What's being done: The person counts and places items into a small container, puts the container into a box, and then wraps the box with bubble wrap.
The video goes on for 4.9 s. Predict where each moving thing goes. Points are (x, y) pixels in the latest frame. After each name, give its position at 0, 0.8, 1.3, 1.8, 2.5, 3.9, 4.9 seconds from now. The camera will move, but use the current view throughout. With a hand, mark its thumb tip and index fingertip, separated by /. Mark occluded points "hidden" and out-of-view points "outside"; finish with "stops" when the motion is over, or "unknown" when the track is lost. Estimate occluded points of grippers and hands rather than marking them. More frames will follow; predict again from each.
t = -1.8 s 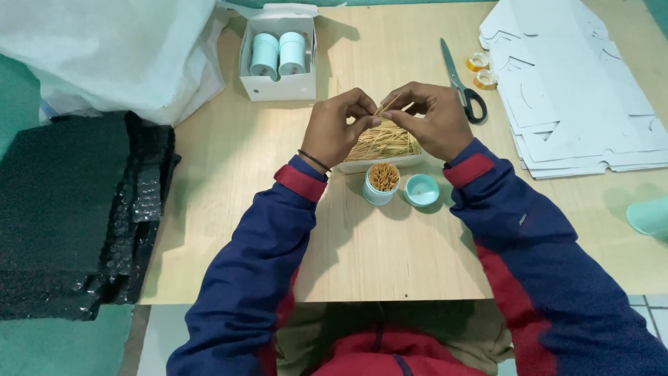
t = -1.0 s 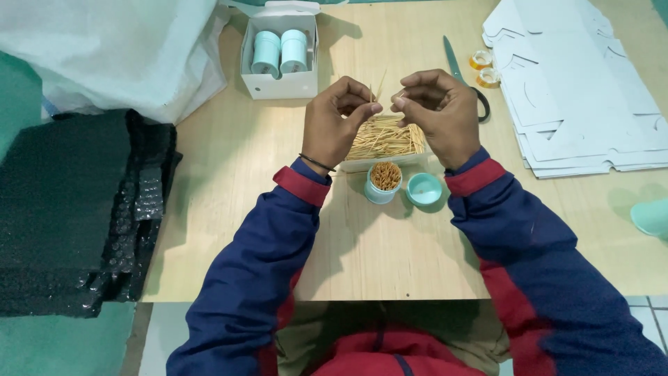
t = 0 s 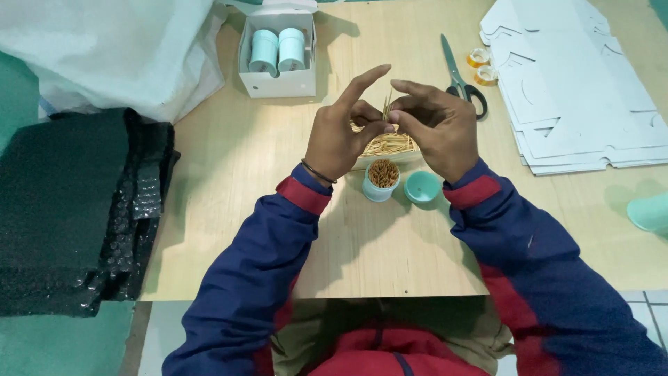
small bunch of toothpicks: (386, 111) (387, 151) (385, 167) (383, 169) hidden hidden hidden
light blue toothpick container: (381, 183) (381, 183) (381, 183) (381, 183) (381, 182) (384, 188) (386, 196)
light blue container lid: (422, 187) (422, 187) (422, 187) (422, 187) (420, 188) (390, 176) (390, 179)
left hand: (394, 126)/(386, 68) (391, 159)/(383, 140) (379, 164)/(383, 162) (355, 178)/(379, 164) (376, 187)/(362, 174) (388, 203)/(378, 170) (379, 198)/(386, 183)
right hand: (387, 115)/(392, 85) (391, 148)/(390, 140) (392, 163)/(387, 159) (422, 170)/(386, 168) (410, 205)/(429, 174) (396, 192)/(383, 168) (403, 197)/(400, 183)

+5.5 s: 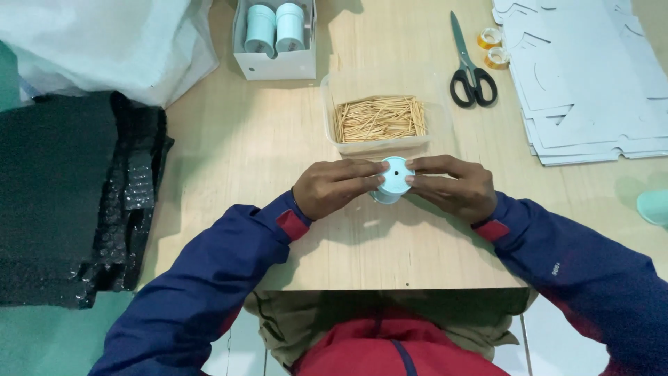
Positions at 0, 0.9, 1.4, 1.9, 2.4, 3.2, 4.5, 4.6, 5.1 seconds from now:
light blue toothpick container: (389, 189) (336, 92) (270, 22) (276, 48) (281, 50) (281, 56) stops
light blue container lid: (396, 174) (308, 72) (245, 17) (256, 47) (264, 51) (264, 57) stops
clear plastic tub of toothpicks: (381, 115) (381, 115) (381, 115) (381, 115) (381, 115) (386, 113) (395, 18) (390, 17) (396, 14)
white cardboard box: (276, 39) (276, 39) (276, 39) (274, 41) (272, 37) (279, 24) (279, 24) (279, 24) (276, 34)
left hand: (375, 187)/(385, 184) (316, 102)/(293, 81) (258, 31)/(237, 23) (264, 52)/(250, 39) (259, 47)/(257, 51) (334, 109)/(323, 89) outside outside (233, 24)/(233, 38)
right hand: (412, 187)/(407, 181) (340, 112)/(343, 63) (278, 41)/(269, 8) (282, 61)/(273, 34) (287, 39)/(279, 34) (450, 105)/(454, 86) outside outside (316, 33)/(329, 48)

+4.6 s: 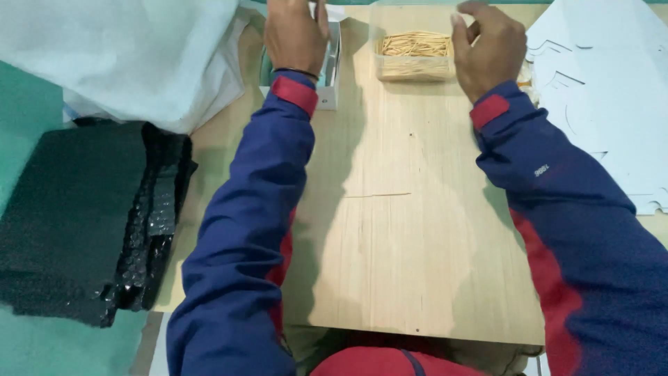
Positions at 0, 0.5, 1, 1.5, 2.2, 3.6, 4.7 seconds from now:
white cardboard box: (308, 69) (300, 64) (283, 96) (304, 162) (408, 193) (401, 185) (373, 178)
left hand: outside (261, 46)/(260, 58) (252, 88)/(248, 104) (274, 151)/(275, 148) (362, 168)/(368, 160) (388, 187)/(383, 179) (373, 198)/(358, 170)
right hand: (455, 14)/(459, 10) (340, 58)/(352, 72) (337, 87)/(345, 106) (364, 149)/(365, 140) (510, 185)/(524, 155) (446, 162)/(447, 178) (383, 197)/(371, 178)

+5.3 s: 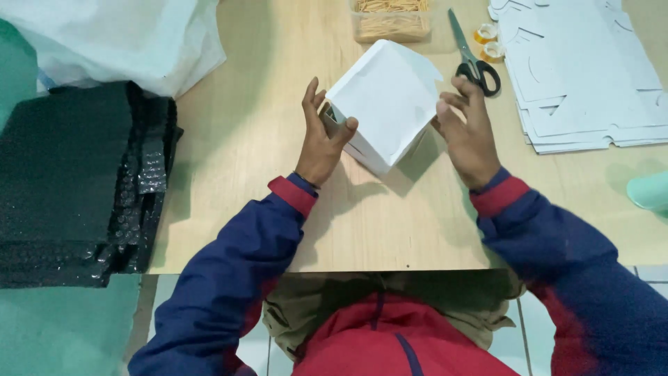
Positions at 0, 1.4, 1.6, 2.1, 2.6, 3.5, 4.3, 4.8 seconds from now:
white cardboard box: (382, 107) (382, 120) (385, 120) (385, 121) (358, 143) (359, 143) (379, 130) (382, 123)
left hand: (351, 121)/(315, 80) (363, 100)/(369, 96) (367, 102)/(369, 99) (365, 104)/(367, 98) (363, 97)/(368, 99) (379, 79)/(386, 83) (369, 152)/(329, 94) (369, 161)/(361, 123)
right hand: (441, 104)/(453, 82) (405, 148)/(421, 143) (403, 151)/(424, 148) (466, 120)/(461, 97) (414, 161)/(417, 141) (389, 160)/(397, 138) (396, 155)/(409, 128) (398, 146)/(414, 122)

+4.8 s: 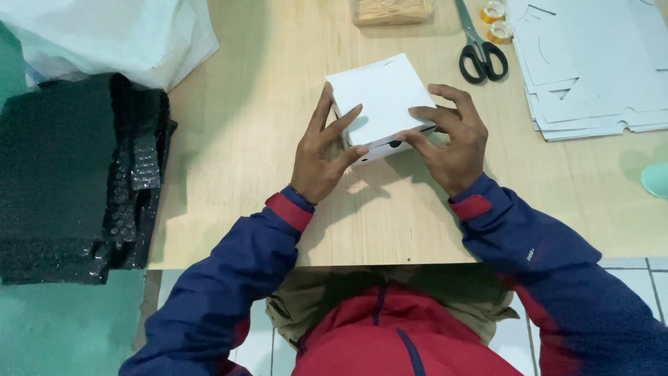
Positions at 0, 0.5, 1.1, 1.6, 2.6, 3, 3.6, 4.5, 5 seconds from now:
white cardboard box: (381, 109) (381, 107) (393, 100) (441, 60) stops
black bubble wrap sheet: (54, 159) (54, 159) (54, 159) (54, 159) (54, 159) (38, 168) (73, 152) (285, 158) (286, 168)
left hand: (368, 148)/(359, 108) (358, 143)/(358, 117) (375, 140)/(371, 107) (423, 92)/(423, 57) outside (107, 211)/(48, 180) (82, 188)/(70, 169) (311, 195)/(307, 168) (306, 228)/(285, 168)
right hand: (398, 133)/(415, 107) (423, 132)/(416, 119) (433, 129)/(428, 115) (481, 83)/(479, 71) (165, 155)/(150, 134) (97, 190)/(92, 161) (162, 163)/(80, 135) (397, 182)/(351, 134) (349, 215)/(325, 159)

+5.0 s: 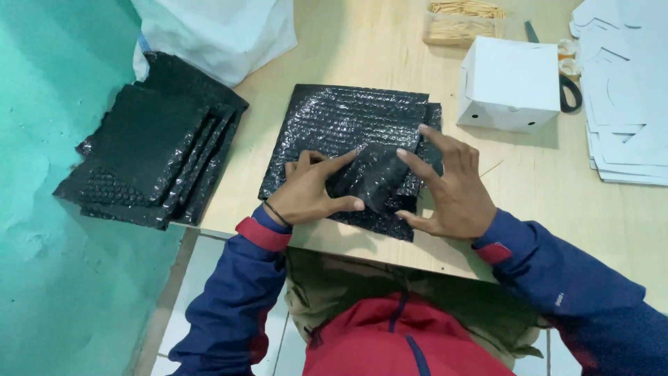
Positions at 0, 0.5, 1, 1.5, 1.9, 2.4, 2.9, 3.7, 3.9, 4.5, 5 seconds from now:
white cardboard box: (509, 84) (509, 84) (509, 84) (509, 84) (509, 84) (509, 84) (509, 84) (509, 84) (509, 84) (510, 90) (537, 66)
black bubble wrap sheet: (353, 155) (352, 153) (361, 146) (363, 131) (355, 136) (294, 116) (319, 134) (373, 141) (374, 144) (362, 128) (404, 153)
left hand: (365, 210)/(350, 156) (299, 191)/(292, 210) (328, 205)/(317, 182) (337, 202)/(330, 168) (348, 205)/(315, 141) (333, 202)/(303, 149) (316, 154)/(298, 150) (387, 150)/(389, 84) (399, 151)/(392, 92) (410, 124)/(431, 106) (429, 148)/(483, 130)
right hand: (402, 209)/(396, 150) (390, 163)/(383, 149) (394, 90)/(391, 91) (388, 32)/outside (390, 149)/(385, 136) (456, 43)/(450, 32) (421, 179)/(417, 151) (425, 158)/(446, 139) (480, 122)/(528, 83) (500, 126)/(546, 85) (534, 123)/(606, 57)

